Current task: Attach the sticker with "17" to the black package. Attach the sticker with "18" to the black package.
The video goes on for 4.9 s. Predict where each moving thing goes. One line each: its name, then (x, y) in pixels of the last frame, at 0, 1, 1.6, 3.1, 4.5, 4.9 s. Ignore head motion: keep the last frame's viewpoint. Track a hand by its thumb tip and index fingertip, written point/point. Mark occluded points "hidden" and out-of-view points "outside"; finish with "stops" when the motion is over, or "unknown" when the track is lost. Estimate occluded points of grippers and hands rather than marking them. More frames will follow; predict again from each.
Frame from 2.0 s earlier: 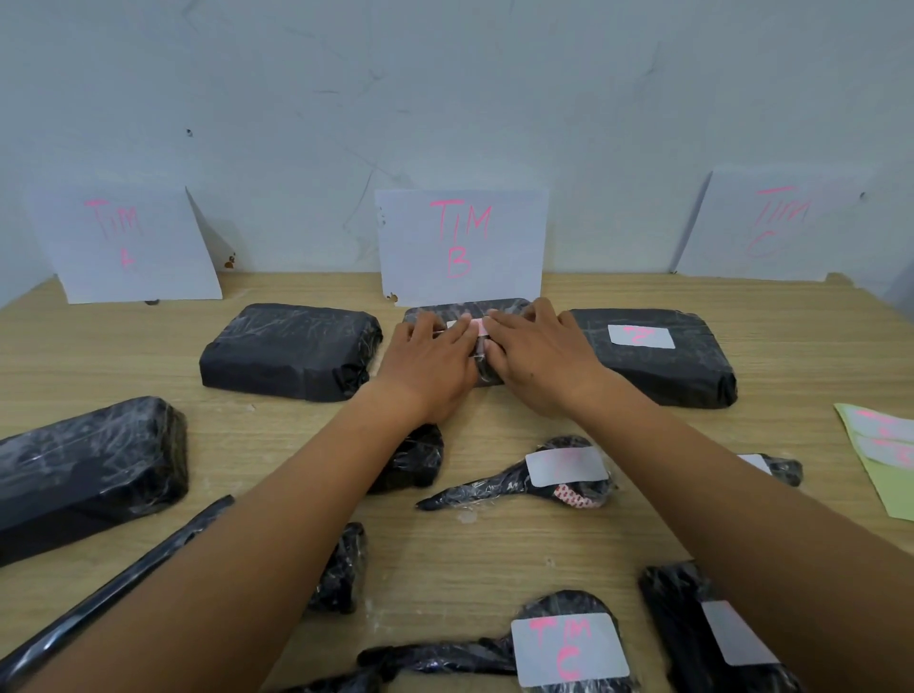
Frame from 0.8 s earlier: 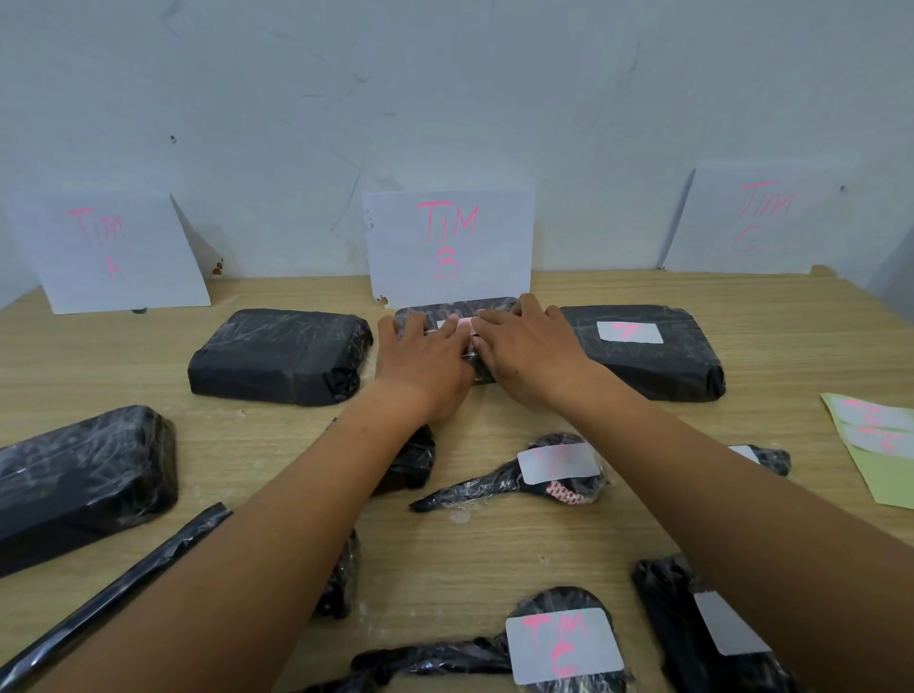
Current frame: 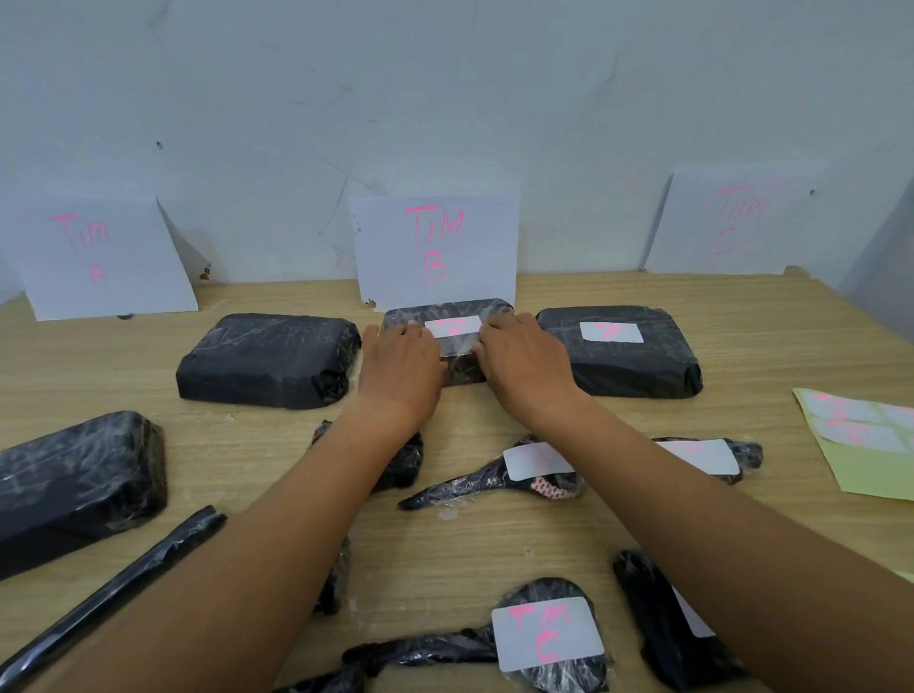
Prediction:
white sticker with pink writing: hidden hidden outside outside (678, 332) (426, 318)
yellow backing sheet with stickers: (864, 444) (864, 444) (803, 436) (873, 437) outside outside
left hand: (441, 355)/(426, 340) (859, 417)/(823, 366) (909, 469)/(903, 435) (909, 477)/(904, 433) (657, 317)/(659, 318) (407, 300)/(403, 295)
right hand: (489, 344)/(487, 340) (882, 408)/(877, 393) outside outside (691, 321)/(726, 356) (435, 302)/(459, 332)

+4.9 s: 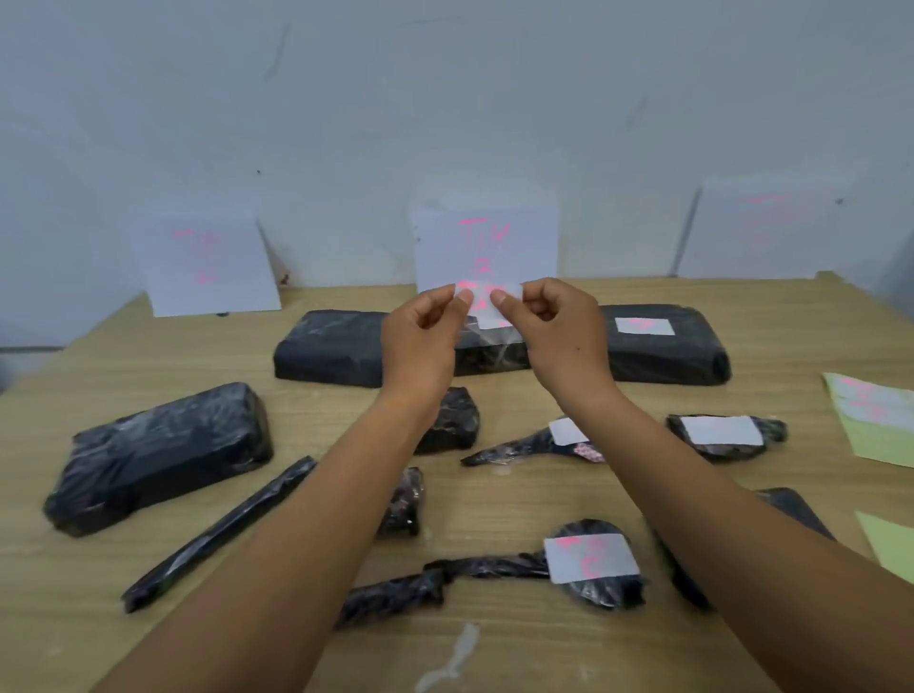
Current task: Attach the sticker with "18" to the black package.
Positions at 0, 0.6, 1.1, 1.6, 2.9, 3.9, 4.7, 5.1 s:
white sticker with pink writing: (484, 303) (356, 315) (357, 327) (358, 336) (361, 334) (347, 342) (360, 342) (348, 342)
left hand: (470, 288)/(464, 286) (323, 299)/(322, 308) (327, 303)/(322, 320) (331, 318)/(314, 315) (339, 346)/(353, 323) (341, 363)/(342, 324) (339, 364)/(333, 340) (343, 364)/(343, 327)
right hand: (493, 289)/(512, 312) (353, 297)/(367, 311) (345, 312)/(362, 322) (347, 321)/(374, 316) (349, 342)/(348, 330) (347, 365)/(344, 330) (346, 365)/(376, 353) (343, 368)/(341, 330)

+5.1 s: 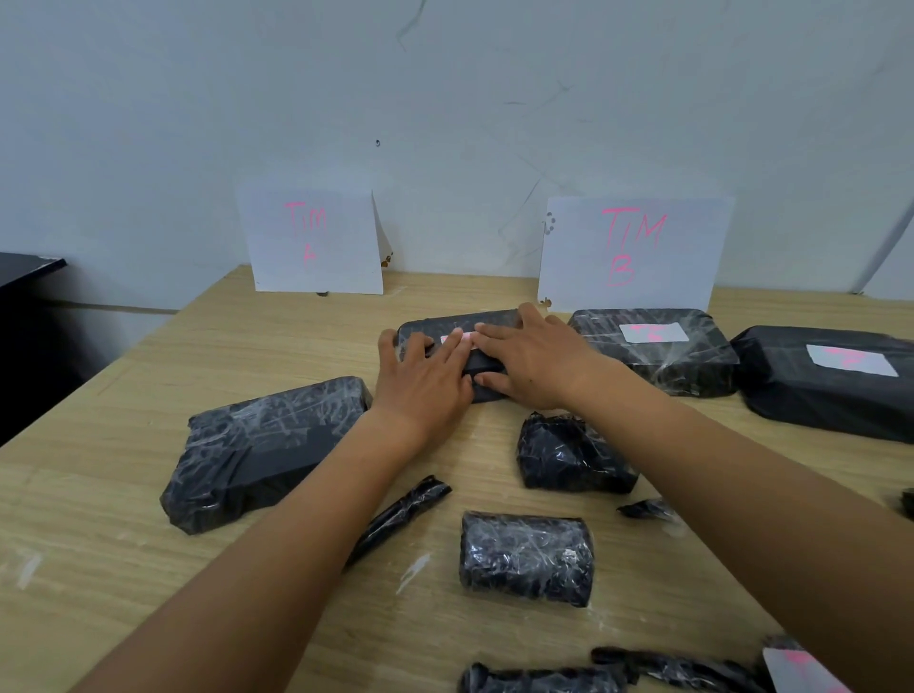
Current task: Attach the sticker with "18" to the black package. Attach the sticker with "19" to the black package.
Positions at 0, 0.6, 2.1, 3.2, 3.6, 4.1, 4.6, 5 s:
left hand: (470, 368)/(469, 325) (470, 367)/(469, 331) (565, 345)/(542, 309) outside outside outside outside outside
right hand: (470, 373)/(465, 327) (476, 371)/(489, 350) (566, 335)/(576, 314) outside outside outside outside outside

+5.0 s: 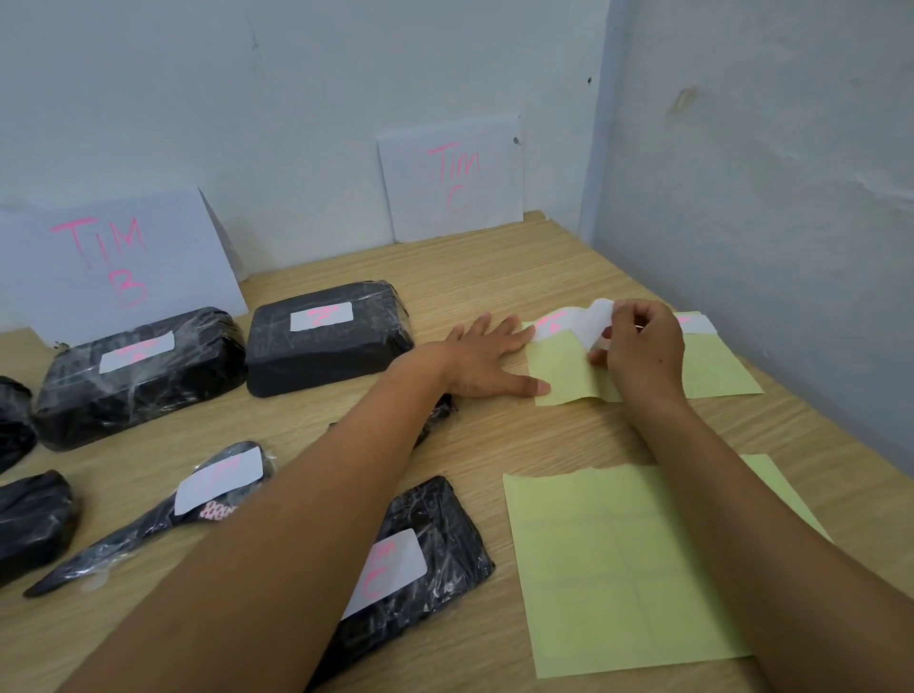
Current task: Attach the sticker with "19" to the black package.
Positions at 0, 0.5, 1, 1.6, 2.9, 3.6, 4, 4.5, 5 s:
white sticker with pink writing: (597, 323) (561, 298) (497, 285) (245, 338) outside outside outside outside outside
yellow backing sheet with stickers: (628, 357) (608, 315) stops
left hand: (544, 386)/(531, 323) (540, 345)/(528, 319) (479, 287)/(491, 286) (222, 336)/(227, 310) outside outside outside outside outside
right hand: (627, 299)/(614, 304) (572, 296)/(568, 302) (485, 316)/(480, 307) (271, 323)/(293, 331) outside (36, 469)/(65, 465) outside outside/(10, 533) outside

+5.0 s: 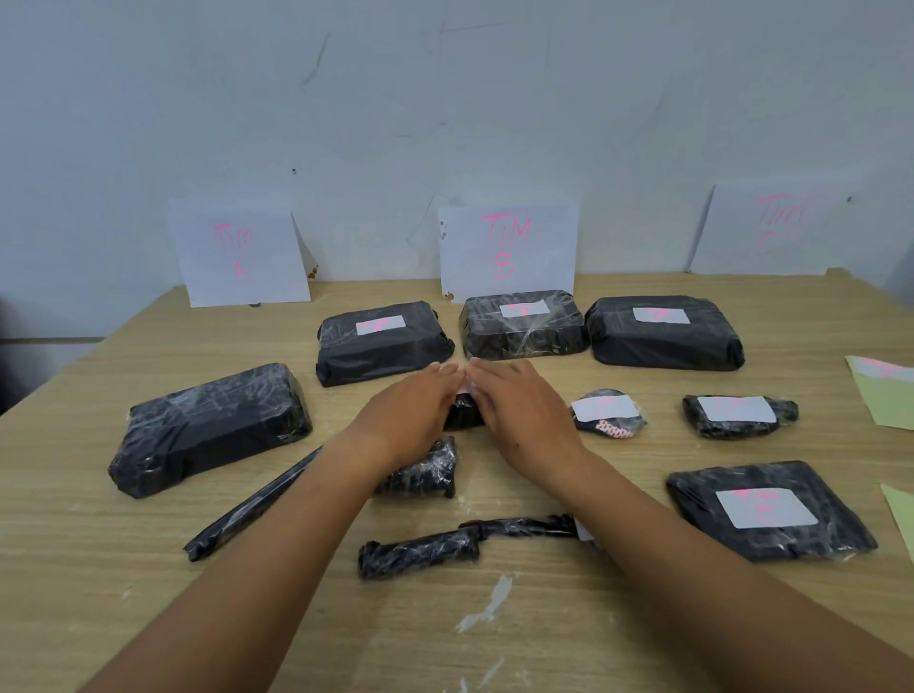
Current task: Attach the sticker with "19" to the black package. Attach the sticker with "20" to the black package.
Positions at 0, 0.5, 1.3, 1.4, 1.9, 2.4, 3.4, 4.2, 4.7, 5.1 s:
yellow backing sheet with stickers: (884, 393) (884, 393) (884, 393) (884, 393) (884, 393) (884, 393) (884, 393) (884, 393) outside outside
left hand: (453, 386)/(467, 361) (447, 393)/(452, 365) (451, 386)/(432, 396) (449, 388)/(427, 400) (443, 393)/(460, 358) (445, 386)/(432, 393) (655, 369)/(631, 342) outside outside outside
right hand: (472, 382)/(463, 366) (465, 393)/(469, 374) (461, 401)/(483, 392) (463, 402)/(487, 394) (463, 398)/(458, 366) (468, 398)/(486, 387) (676, 373)/(678, 347) outside outside outside

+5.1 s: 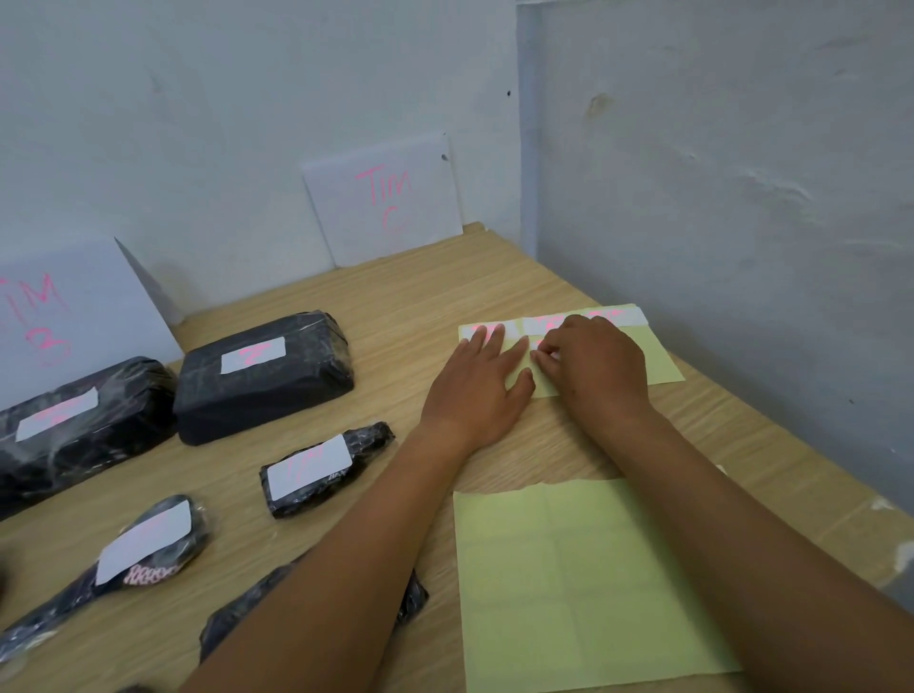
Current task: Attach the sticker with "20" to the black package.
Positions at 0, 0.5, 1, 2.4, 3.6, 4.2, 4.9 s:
white sticker with pink writing: (538, 344) (540, 342) (568, 326) (369, 336) outside outside outside
left hand: (527, 367)/(522, 330) (529, 368)/(521, 329) (535, 367)/(519, 330) (367, 333)/(387, 334) outside outside outside
right hand: (537, 340)/(542, 346) (542, 337)/(553, 357) (581, 309)/(571, 335) (385, 352)/(380, 336) outside outside outside

